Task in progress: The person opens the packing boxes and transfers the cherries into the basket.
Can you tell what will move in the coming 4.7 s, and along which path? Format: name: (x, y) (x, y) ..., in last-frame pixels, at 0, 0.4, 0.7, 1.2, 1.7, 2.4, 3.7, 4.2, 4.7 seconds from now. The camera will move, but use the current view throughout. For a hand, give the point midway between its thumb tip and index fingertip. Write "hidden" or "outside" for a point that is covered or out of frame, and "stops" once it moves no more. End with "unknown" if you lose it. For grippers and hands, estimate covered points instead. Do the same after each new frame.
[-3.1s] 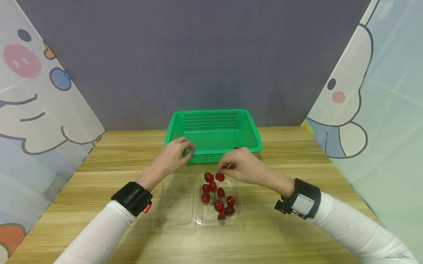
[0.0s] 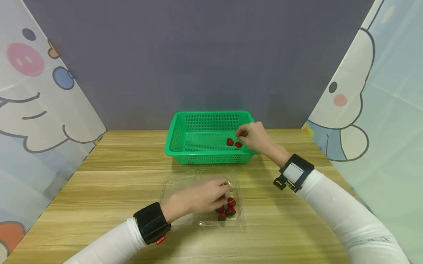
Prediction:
pair of red cherries: (227, 208) (227, 208) (227, 208) (227, 208) (227, 209) (225, 209) (223, 205) (222, 196) (220, 189)
left hand: (230, 201) (231, 203) (232, 209) (235, 210) (233, 203) (232, 204) (227, 198) (225, 191) (223, 184)

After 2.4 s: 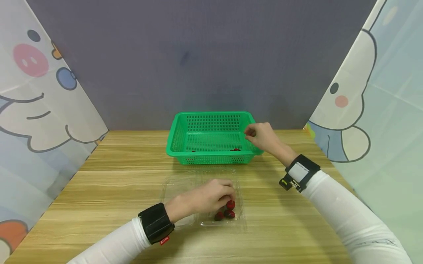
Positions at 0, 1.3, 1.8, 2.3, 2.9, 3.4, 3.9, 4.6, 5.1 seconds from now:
pair of red cherries: (226, 209) (224, 205) (223, 196) (221, 189) (218, 180) (214, 171) (209, 164) (204, 153) (200, 147)
left hand: (233, 204) (228, 198) (226, 191) (224, 184) (219, 175) (214, 166) (208, 159) (203, 147) (198, 141)
right hand: (246, 137) (246, 142) (245, 142) (245, 143) (243, 147) (236, 160) (227, 176) (217, 200) (217, 206)

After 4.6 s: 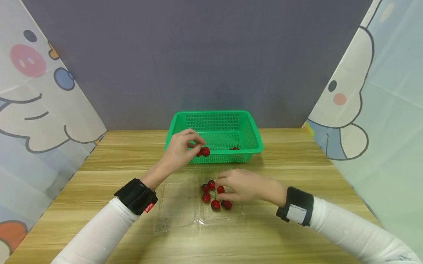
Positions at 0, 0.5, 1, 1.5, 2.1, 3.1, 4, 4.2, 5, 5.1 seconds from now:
pair of red cherries: (203, 152) (199, 147) (195, 145) (194, 146) (193, 150) hidden hidden hidden hidden hidden
pair of red cherries: (221, 205) (221, 205) (221, 205) (221, 204) (221, 203) (218, 200) (219, 193) (220, 191) (223, 171) (224, 168)
left hand: (202, 146) (197, 141) (193, 139) (192, 141) (192, 144) (195, 154) (201, 166) (202, 167) (207, 176) (209, 178)
right hand: (216, 199) (217, 205) (221, 206) (223, 204) (226, 202) (221, 201) (222, 192) (223, 190) (228, 170) (229, 167)

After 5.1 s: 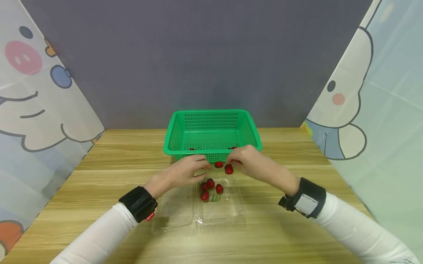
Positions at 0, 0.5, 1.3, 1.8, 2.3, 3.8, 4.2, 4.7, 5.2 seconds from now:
pair of red cherries: (224, 167) (227, 153) (234, 139) (237, 136) (238, 136) (241, 135) (233, 148) hidden hidden
pair of red cherries: (205, 192) (205, 192) (205, 192) hidden hidden (203, 202) (204, 202) (207, 200) (208, 196)
left hand: (208, 177) (211, 187) (212, 199) (212, 205) (210, 207) (211, 206) (212, 205) (213, 202) (217, 196)
right hand: (228, 166) (232, 152) (238, 136) (242, 133) (242, 133) (244, 131) (244, 132) stops

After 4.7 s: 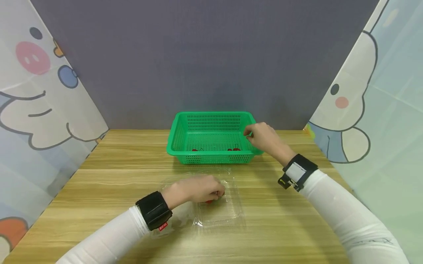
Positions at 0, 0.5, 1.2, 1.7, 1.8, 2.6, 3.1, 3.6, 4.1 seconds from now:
pair of red cherries: (209, 200) (210, 196) (209, 186) (207, 182) (207, 181) (204, 171) (202, 163) (202, 157) (201, 154)
left hand: (215, 202) (219, 197) (214, 186) (213, 182) (212, 181) (209, 171) (207, 161) (205, 153) (204, 150)
right hand: (247, 137) (244, 135) (242, 141) (239, 151) (237, 153) (221, 180) (212, 187) (210, 191) (208, 193)

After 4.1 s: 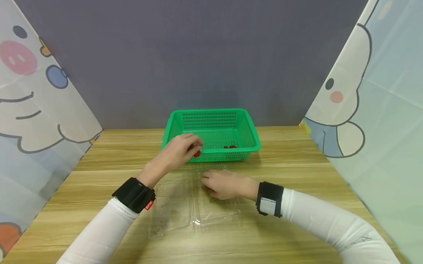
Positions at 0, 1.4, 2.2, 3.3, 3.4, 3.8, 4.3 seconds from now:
pair of red cherries: (197, 153) (188, 145) (189, 146) hidden hidden hidden hidden
pair of red cherries: hidden (209, 188) (208, 187) (210, 184) (211, 183) (214, 177) (218, 162)
left hand: (200, 149) (189, 138) (188, 140) (186, 143) (186, 143) (185, 145) (184, 148)
right hand: (205, 192) (209, 195) (204, 192) (208, 191) (208, 190) (210, 183) (214, 167)

